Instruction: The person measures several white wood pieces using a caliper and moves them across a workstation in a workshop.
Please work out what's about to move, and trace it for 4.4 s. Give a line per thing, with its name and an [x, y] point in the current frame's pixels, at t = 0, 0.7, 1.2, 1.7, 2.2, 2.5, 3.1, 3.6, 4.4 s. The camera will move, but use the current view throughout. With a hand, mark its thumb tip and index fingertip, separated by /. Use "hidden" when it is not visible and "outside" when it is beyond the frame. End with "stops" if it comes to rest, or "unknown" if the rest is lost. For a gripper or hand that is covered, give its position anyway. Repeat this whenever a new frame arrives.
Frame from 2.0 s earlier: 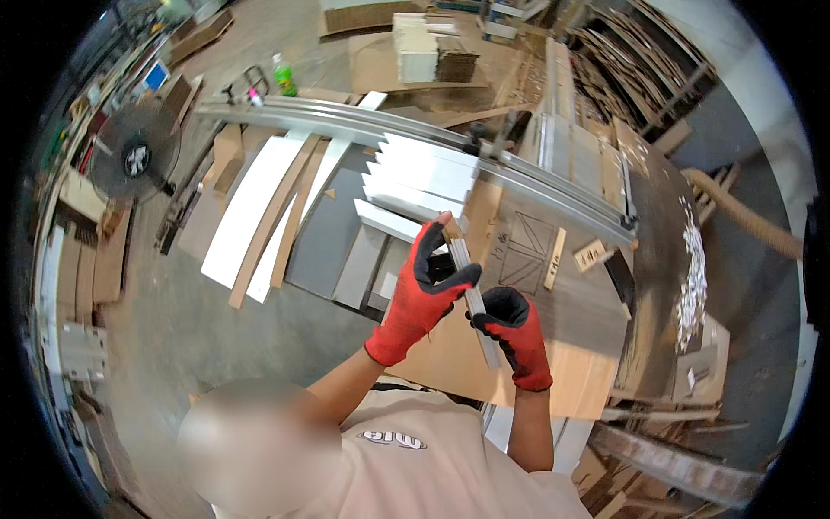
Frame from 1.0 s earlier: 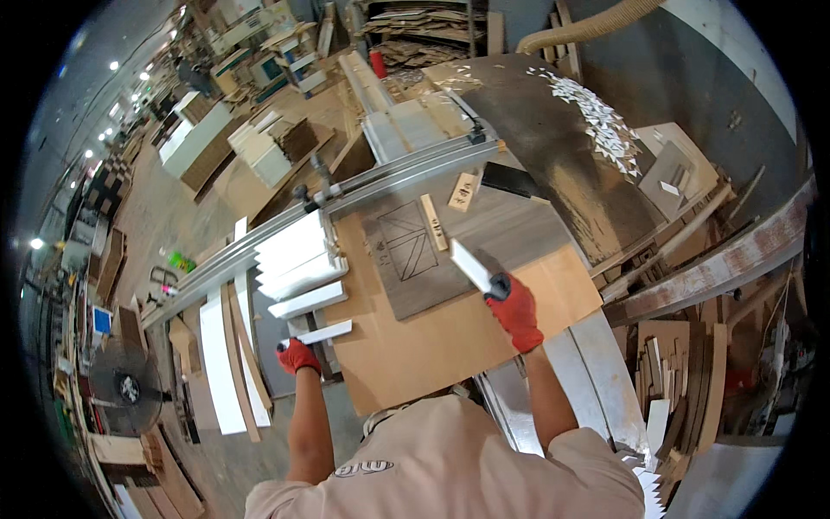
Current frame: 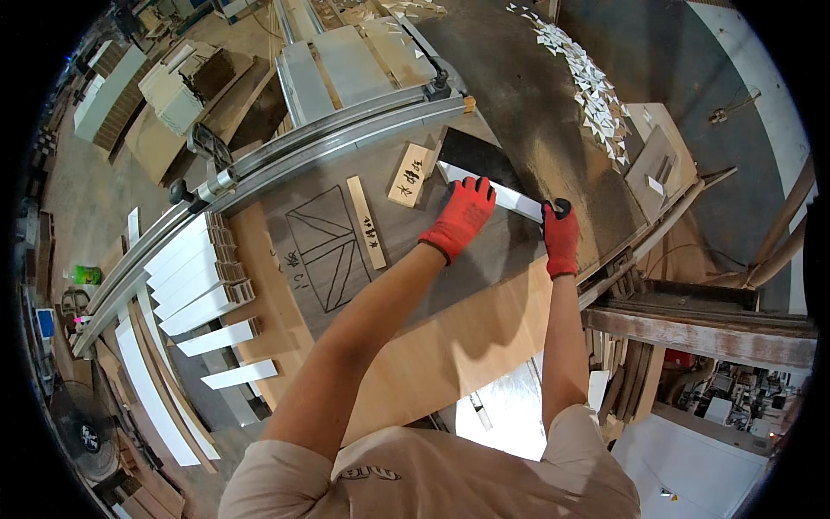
white mitred wood strips: [493, 192] [490, 187] [487, 189] [486, 186] [485, 179] [484, 177] [474, 178] [467, 181] [464, 189]
sliding saw table with jig board and fence: [396, 253] [396, 253] [396, 253] [402, 235] [401, 235] [401, 237] [392, 235] [386, 239] [391, 244]
left hand: [479, 203]/[483, 192] [470, 203]/[481, 190] [335, 113]/[317, 77] [305, 135]/[286, 122] [302, 130]/[282, 121] [302, 129]/[280, 120] [292, 131]/[272, 123] [285, 136]/[263, 126] [290, 144]/[267, 133]
right hand: [543, 204]/[558, 199] [497, 207]/[510, 186] [471, 196]/[474, 188] [470, 191]/[473, 182] [469, 183]/[471, 175] [467, 182]/[470, 175] [457, 184]/[460, 176] [449, 186]/[452, 178] [449, 195]/[452, 189]

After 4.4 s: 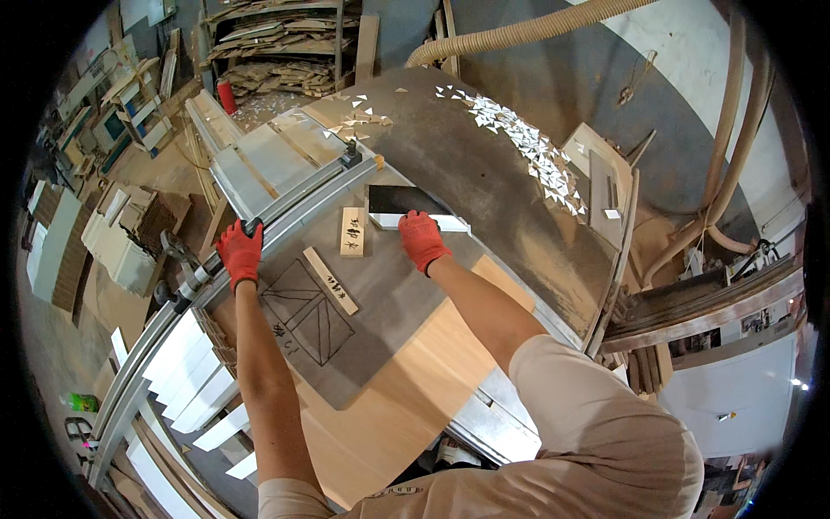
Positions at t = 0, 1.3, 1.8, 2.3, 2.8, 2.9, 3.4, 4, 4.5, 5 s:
white mitred wood strips: [419, 222] [430, 254] [434, 284] [581, 413] [612, 432] [613, 431] [613, 439] stops
sliding saw table with jig board and fence: [372, 292] [379, 313] [389, 324] [328, 254] stops
left hand: [260, 226]/[239, 222] [381, 419]/[360, 398] [381, 418]/[363, 396] [317, 361]/[301, 342] [317, 360]/[299, 342] [318, 359]/[300, 341] [319, 339]/[289, 320] outside unknown
right hand: [407, 231]/[408, 225] [454, 273]/[472, 239] [443, 315]/[446, 288] [556, 435]/[574, 435] [585, 452]/[601, 455] [587, 449]/[606, 454] [509, 386]/[528, 378] [504, 375]/[519, 372] [502, 392]/[518, 374] [501, 423]/[519, 406]

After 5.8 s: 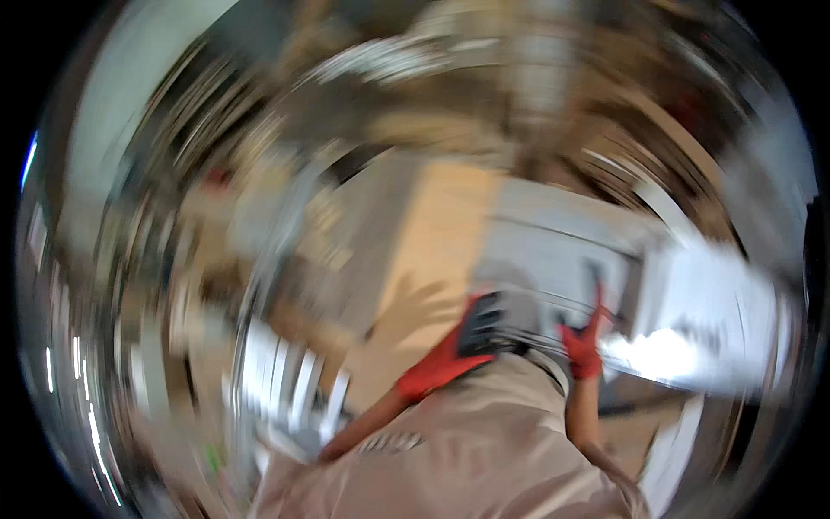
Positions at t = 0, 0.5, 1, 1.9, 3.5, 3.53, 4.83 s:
white mitred wood strips: [335, 404] [335, 404] [279, 448] [266, 473] [301, 455] [301, 456] [326, 488]
single white mitred wood strip: hidden hidden hidden hidden [360, 425] [361, 424] [343, 436]
left hand: [493, 363]/[484, 298] [369, 421]/[358, 414] [374, 441]/[368, 439] [317, 455]/[299, 464] [342, 438]/[346, 442] [343, 437]/[347, 441] [335, 426]/[319, 422]
right hand: [555, 319]/[597, 281] [381, 399]/[366, 387] [330, 422]/[310, 419] [316, 424]/[306, 417] [356, 403]/[348, 396] [357, 404]/[349, 396] [386, 434]/[364, 424]

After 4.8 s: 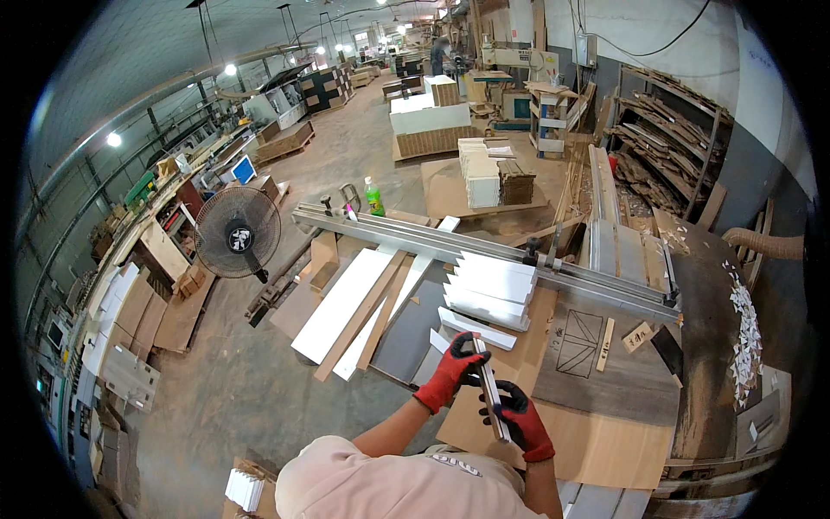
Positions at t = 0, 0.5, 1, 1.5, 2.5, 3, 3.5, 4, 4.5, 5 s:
white mitred wood strips: [490, 388] [487, 389] [485, 386] [486, 382] [524, 386] [644, 392] [664, 378] stops
left hand: [484, 357]/[479, 337] [476, 355]/[473, 339] [474, 348]/[473, 331] [478, 347]/[476, 322] [527, 369]/[528, 342] [620, 405]/[635, 389] [651, 376]/[657, 370] [652, 377]/[660, 372] [651, 362]/[656, 355] [605, 277]/[592, 268]
right hand: [497, 412]/[495, 385] [499, 446]/[495, 392] [494, 447]/[494, 400] [495, 435]/[496, 395] [520, 428]/[528, 417] [639, 420]/[653, 408] [671, 400]/[689, 394] [680, 398]/[693, 399] [659, 378]/[664, 371] [658, 377]/[662, 371]

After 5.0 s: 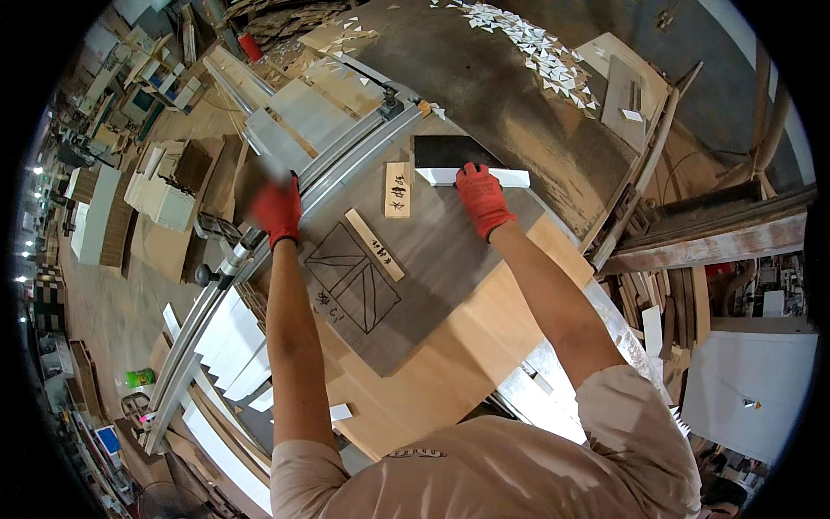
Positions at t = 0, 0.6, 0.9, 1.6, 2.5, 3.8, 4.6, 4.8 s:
white mitred wood strips: [472, 176] [470, 172] [468, 169] [467, 167] [466, 166] [501, 190] [514, 192] [517, 194]
sliding saw table with jig board and fence: [415, 253] [417, 252] [417, 252] [417, 252] [421, 253] [442, 292] [469, 307] [469, 307]
left hand: [297, 178]/[280, 184] [291, 174]/[280, 187] [289, 175]/[280, 184] [288, 177]/[280, 188] [294, 176]/[282, 180] [419, 289]/[379, 265] [457, 327]/[434, 310] [459, 325]/[434, 309]
right hand: [465, 185]/[463, 173] [462, 183]/[461, 172] [458, 176]/[458, 170] [455, 174]/[457, 167] [457, 171]/[457, 166] [493, 197]/[494, 188] [503, 197]/[505, 192] [505, 196]/[505, 193]

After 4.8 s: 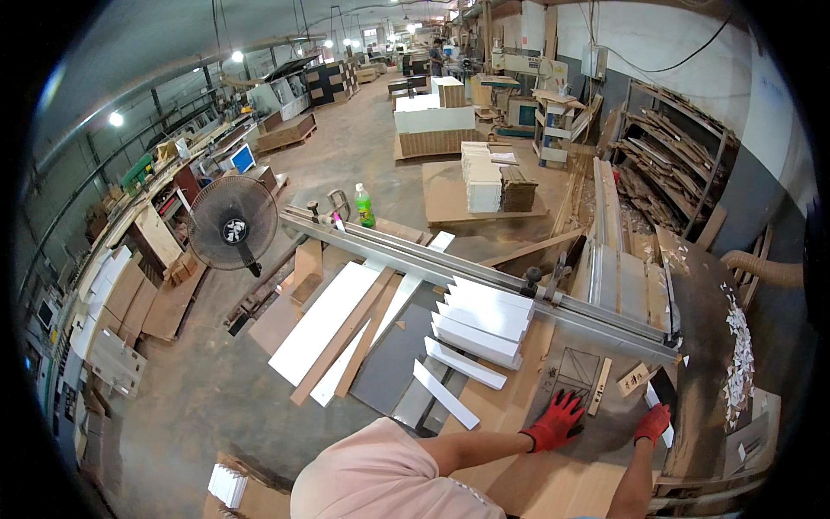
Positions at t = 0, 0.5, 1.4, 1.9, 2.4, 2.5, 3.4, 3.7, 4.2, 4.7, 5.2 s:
white mitred wood strips: [660, 415] [655, 411] [655, 411] [655, 412] [657, 415] [660, 408] [655, 417] [652, 420] [638, 433] [622, 447] [615, 458]
right hand: [655, 410]/[656, 409] [649, 411]/[657, 403] [646, 413]/[658, 405] [646, 415]/[658, 407] [647, 418]/[655, 413] [650, 413]/[666, 406] [655, 430]/[675, 422] [649, 440]/[668, 426] [631, 456]/[649, 442] [607, 471]/[630, 457] [598, 480]/[621, 467]

